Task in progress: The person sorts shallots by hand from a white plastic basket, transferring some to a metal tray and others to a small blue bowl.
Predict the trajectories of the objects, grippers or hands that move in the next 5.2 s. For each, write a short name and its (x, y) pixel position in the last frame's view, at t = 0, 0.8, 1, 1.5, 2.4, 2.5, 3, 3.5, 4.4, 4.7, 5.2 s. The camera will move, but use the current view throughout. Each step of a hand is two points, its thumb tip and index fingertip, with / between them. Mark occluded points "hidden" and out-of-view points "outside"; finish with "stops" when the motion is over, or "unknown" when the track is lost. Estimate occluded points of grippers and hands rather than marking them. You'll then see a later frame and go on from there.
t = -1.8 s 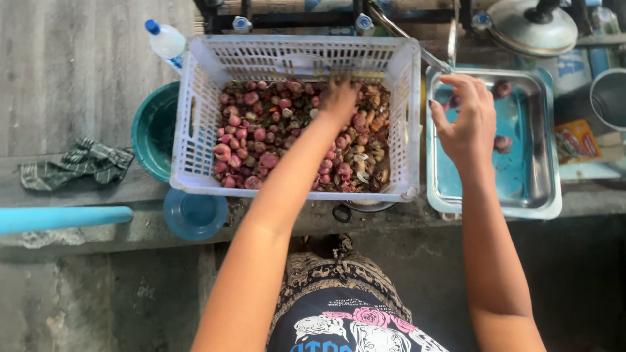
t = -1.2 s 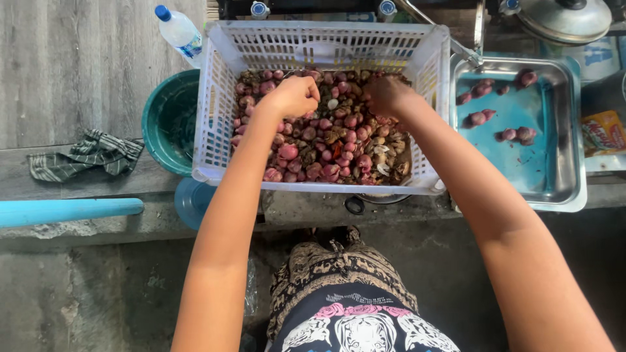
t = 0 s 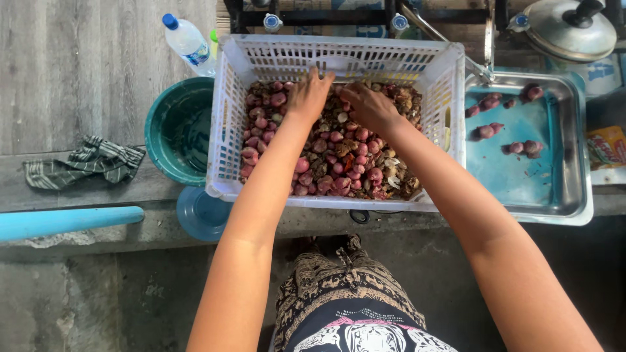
handful of red shallots: hidden (383, 83) (443, 92) (506, 158) (489, 135) (489, 135) (489, 135) (489, 135) (489, 135) hidden hidden
handful of red shallots: hidden hidden hidden hidden hidden hidden (459, 91) (442, 102) (421, 117) (451, 114) (480, 165)
left hand: (316, 88)/(326, 76) (373, 74)/(371, 69) (439, 76)/(428, 60) (507, 144)/(497, 121) (313, 141)/(325, 127) (323, 140)/(337, 132) (341, 129)/(354, 124) (349, 132)/(349, 119) (361, 144)/(379, 117) (360, 124)/(370, 115) (522, 129)/(522, 121)
right hand: (356, 110)/(337, 91) (398, 46)/(377, 73) (460, 55)/(438, 79) (526, 141)/(516, 147) (373, 155)/(361, 134) (375, 157)/(361, 131) (478, 79)/(458, 72) (362, 141)/(372, 139) (422, 95)/(411, 98) (447, 105)/(438, 105) (486, 158)/(485, 150)

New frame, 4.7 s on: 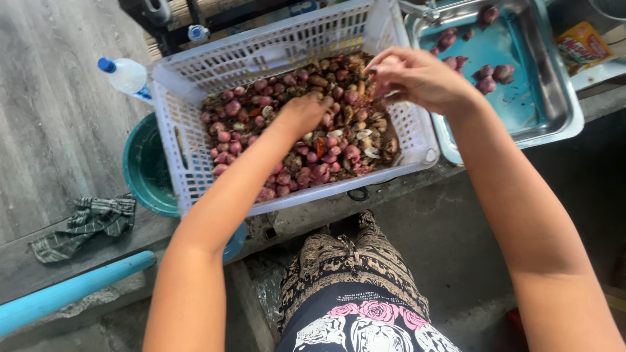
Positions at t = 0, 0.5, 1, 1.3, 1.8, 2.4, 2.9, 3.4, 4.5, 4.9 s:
handful of red shallots: (387, 76) (451, 114) (458, 100) (458, 100) (458, 100) (458, 100) (458, 100) hidden hidden hidden
handful of pink shallots: hidden hidden hidden hidden hidden hidden hidden (226, 128) (221, 118) (390, 42)
handful of red shallots: hidden hidden hidden hidden hidden hidden hidden hidden (266, 134) (432, 72)
left hand: (318, 111)/(326, 99) (470, 65)/(468, 57) (395, 52)/(395, 28) (253, 112)/(248, 99) (239, 109)/(242, 94) (242, 109)/(239, 98) (293, 178)/(289, 146) (234, 130)/(232, 114) (226, 120)/(218, 103) (406, 48)/(409, 37)
right hand: (379, 68)/(372, 70) (454, 104)/(451, 97) (469, 68)/(467, 49) (346, 107)/(326, 91) (348, 105)/(324, 87) (348, 90)/(346, 88) (327, 124)/(330, 114) (257, 168)/(239, 156) (250, 140)/(248, 138) (443, 54)/(419, 53)

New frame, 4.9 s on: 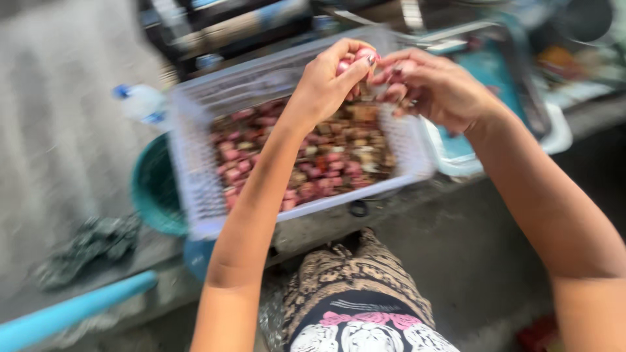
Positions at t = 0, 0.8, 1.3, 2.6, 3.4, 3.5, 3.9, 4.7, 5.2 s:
handful of pink shallots: (357, 62) (439, 109) (439, 109) hidden hidden hidden hidden hidden hidden
handful of red shallots: (397, 88) (458, 109) (458, 109) hidden hidden hidden hidden hidden hidden
handful of red shallots: hidden hidden hidden hidden (370, 59) (376, 65) hidden hidden (460, 101)
left hand: (371, 67)/(374, 57) (437, 84)/(441, 58) (266, 157)/(270, 143) (261, 134)/(263, 121) (280, 172)/(281, 138) (275, 167)/(282, 141) (258, 156)/(267, 140) (363, 150)/(368, 142) (344, 150)/(345, 140)
right hand: (404, 72)/(384, 71) (464, 80)/(460, 59) (331, 147)/(297, 131) (289, 89)/(289, 97) (368, 35)/(366, 42) (383, 43)/(370, 51) (363, 116)/(356, 102) (362, 98)/(364, 89) (456, 113)/(457, 98)

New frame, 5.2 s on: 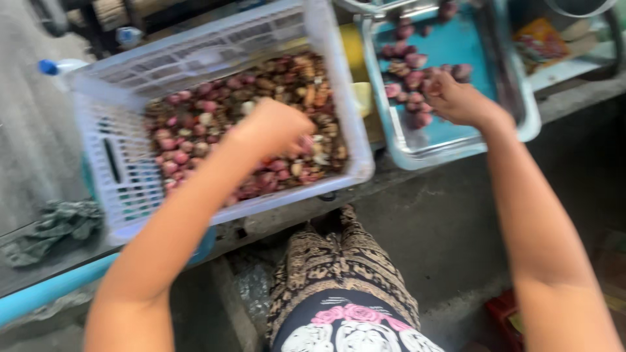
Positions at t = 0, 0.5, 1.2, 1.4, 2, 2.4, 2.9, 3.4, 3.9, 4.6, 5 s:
handful of red shallots: (430, 88) (451, 105) hidden hidden hidden hidden hidden hidden hidden hidden hidden
handful of purple shallots: hidden hidden hidden hidden hidden hidden hidden (191, 105) (204, 112) (216, 119) (247, 126)
left hand: (297, 151)/(298, 138) (437, 97)/(439, 88) (307, 79)/(306, 50) (136, 133)/(127, 120) (148, 145)/(151, 130) (149, 145)/(152, 132) (152, 147)/(155, 135) (151, 147)/(154, 134) (154, 143)/(157, 131) (189, 152)/(189, 139) (235, 186)/(242, 162)
right hand: (426, 102)/(429, 83) (501, 99)/(504, 75) (416, 63)/(403, 39) (248, 118)/(226, 115) (208, 138)/(189, 129) (219, 159)/(191, 142) (204, 156)/(191, 140) (189, 93)/(178, 92) (204, 153)/(201, 144) (225, 134)/(216, 120) (250, 134)/(244, 122)

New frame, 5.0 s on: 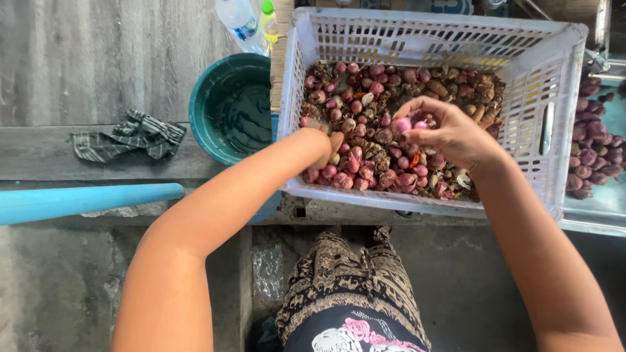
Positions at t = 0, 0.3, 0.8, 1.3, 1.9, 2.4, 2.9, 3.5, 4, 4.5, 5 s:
handful of purple shallots: (409, 126) (398, 128) (394, 133) (403, 140) (530, 141) (593, 180) (623, 191) (623, 191) hidden hidden hidden
handful of pink shallots: hidden hidden hidden (336, 155) (419, 113) (599, 137) (546, 158) outside hidden hidden hidden
left hand: (322, 168)/(334, 147) (316, 178)/(328, 160) (320, 180)/(336, 173) (324, 164)/(326, 162) (425, 96)/(425, 83) (622, 127)/(615, 101) (566, 159)/(545, 156) (578, 137)/(555, 106) (349, 145)/(350, 109) (353, 130)/(365, 106) (299, 111)/(288, 76)
right hand: (403, 134)/(398, 119) (391, 135)/(386, 122) (392, 142)/(386, 127) (397, 151)/(392, 137) (532, 131)/(532, 121) (581, 174)/(589, 163) outside outside (460, 120)/(442, 108) (408, 127)/(409, 119) (417, 120)/(407, 114)

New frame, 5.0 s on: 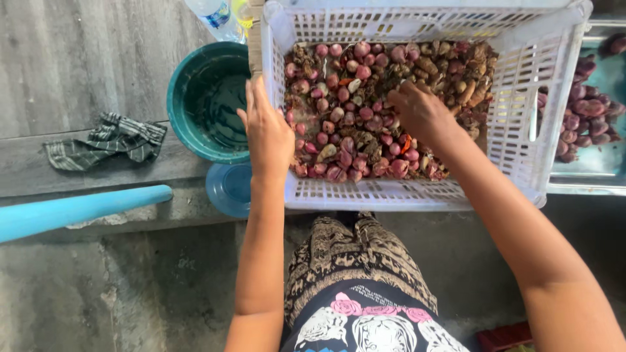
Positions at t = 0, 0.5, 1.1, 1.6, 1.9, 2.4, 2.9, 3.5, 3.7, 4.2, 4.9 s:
tan dried garlic stem clump: hidden hidden (363, 147) (389, 126) (418, 108) (483, 130) outside (557, 191) (454, 251) (254, 232) (250, 195)
brown dried husk clump: hidden hidden (409, 137) (481, 126) (478, 142) (482, 149) (625, 167) (532, 192) (429, 255) (308, 200) (257, 178)
red shallot: hidden hidden hidden (523, 128) (510, 146) (546, 163) (569, 173) hidden hidden hidden hidden
left hand: (277, 109)/(261, 73) (316, 91)/(329, 87) (357, 141)/(382, 116) (381, 125)/(398, 115) (414, 109)/(423, 78) (467, 118)/(472, 102) (610, 138)/(605, 112) (538, 189)/(524, 158) (447, 248)/(417, 222) (248, 238)/(245, 234) (242, 208)/(233, 206)
right hand: (402, 107)/(391, 101) (380, 154)/(375, 145) (420, 141)/(405, 124) (487, 141)/(491, 118) (480, 152)/(485, 138) (503, 175)/(528, 136) (568, 177)/(576, 164) (598, 193)/(603, 171) (508, 257)/(505, 236) (285, 250)/(272, 246) (276, 220)/(262, 215)

